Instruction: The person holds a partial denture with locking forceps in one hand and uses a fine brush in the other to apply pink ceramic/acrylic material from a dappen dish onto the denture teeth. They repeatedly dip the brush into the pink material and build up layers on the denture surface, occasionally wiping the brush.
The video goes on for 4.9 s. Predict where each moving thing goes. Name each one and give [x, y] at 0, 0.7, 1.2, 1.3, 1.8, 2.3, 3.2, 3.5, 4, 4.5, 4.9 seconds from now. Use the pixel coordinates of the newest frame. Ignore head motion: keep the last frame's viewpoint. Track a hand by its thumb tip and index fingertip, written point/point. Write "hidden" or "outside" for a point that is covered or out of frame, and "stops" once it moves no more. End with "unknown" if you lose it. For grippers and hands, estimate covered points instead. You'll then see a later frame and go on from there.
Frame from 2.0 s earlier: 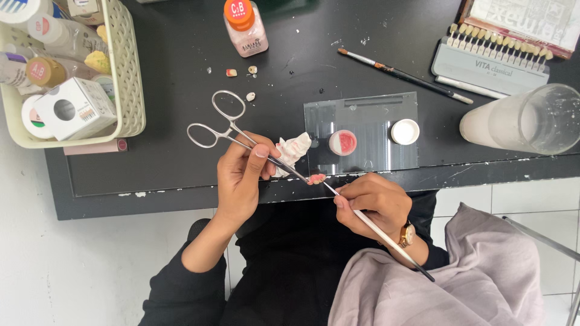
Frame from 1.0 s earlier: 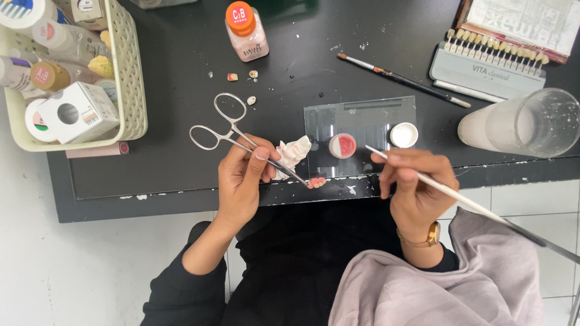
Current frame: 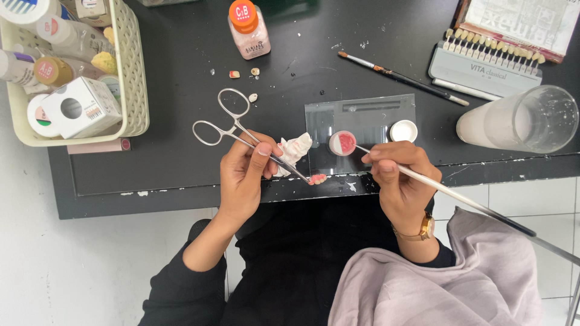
white-handled fine brush: [443, 189] [384, 232] stops
right hand: [384, 160]/[382, 155] [335, 198]/[353, 202] stops

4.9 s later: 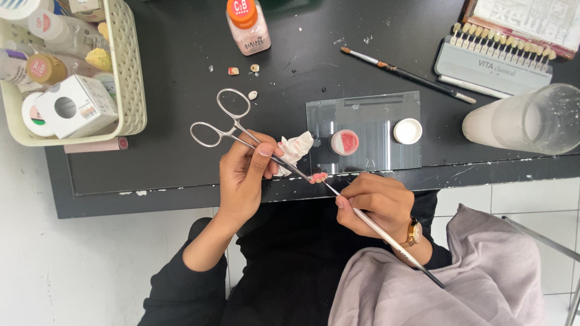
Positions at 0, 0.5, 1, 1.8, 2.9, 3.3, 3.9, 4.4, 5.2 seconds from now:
white-handled fine brush: [384, 235] [381, 228] [448, 195] [447, 180] [412, 222] stops
right hand: [335, 195]/[353, 201] [341, 191]/[357, 195] [387, 163]/[382, 158] [383, 152]/[377, 150] [345, 192]/[369, 191] stops

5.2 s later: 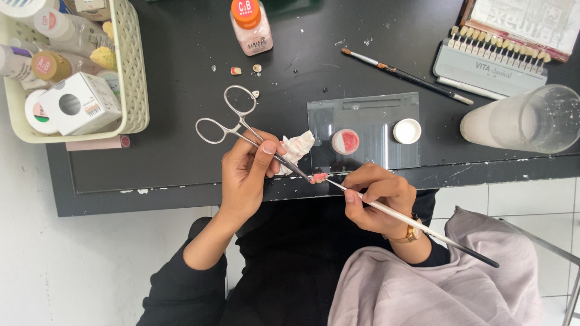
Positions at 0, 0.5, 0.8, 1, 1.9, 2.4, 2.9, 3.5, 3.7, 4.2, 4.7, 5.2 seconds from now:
white-handled fine brush: [411, 223] [412, 224] [412, 223] [412, 224] [416, 224] [416, 223] [414, 224] [416, 223] [414, 224] [414, 224] [422, 218] [420, 184]
right hand: [345, 190]/[368, 190] [347, 192]/[368, 191] [346, 191]/[368, 191] [346, 191]/[368, 190] [350, 194]/[370, 196] [351, 193]/[371, 194] [349, 193]/[369, 195] [352, 192]/[371, 194] [349, 193]/[369, 194] [350, 194]/[369, 195] [362, 190]/[387, 188] [397, 167]/[414, 159]

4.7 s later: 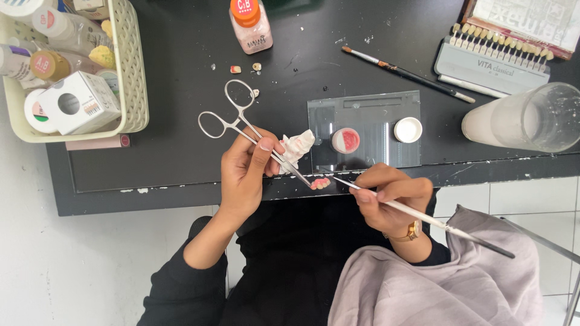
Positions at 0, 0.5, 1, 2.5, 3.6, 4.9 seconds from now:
white-handled fine brush: [422, 216] [421, 183] [438, 196] [430, 191] [451, 189] [421, 218]
right hand: [362, 189]/[388, 187] [397, 166]/[415, 158] [385, 167]/[388, 157] [375, 159]/[384, 153] [401, 167]/[420, 159] [362, 194]/[384, 192]

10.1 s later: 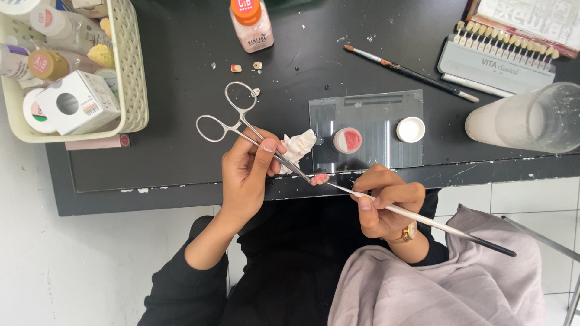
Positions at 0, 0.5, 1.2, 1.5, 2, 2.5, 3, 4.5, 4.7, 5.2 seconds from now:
white-handled fine brush: [420, 218] [421, 218] [420, 219] [421, 220] [419, 220] [421, 220] [420, 219] [448, 202] [437, 199] [432, 195]
right hand: [362, 196]/[383, 194] [363, 195]/[384, 193] [362, 195]/[383, 194] [362, 195]/[383, 195] [360, 196]/[381, 194] [362, 196]/[383, 196] [362, 194]/[384, 192] [393, 163]/[419, 165] [381, 159]/[404, 160] [373, 157]/[395, 158]

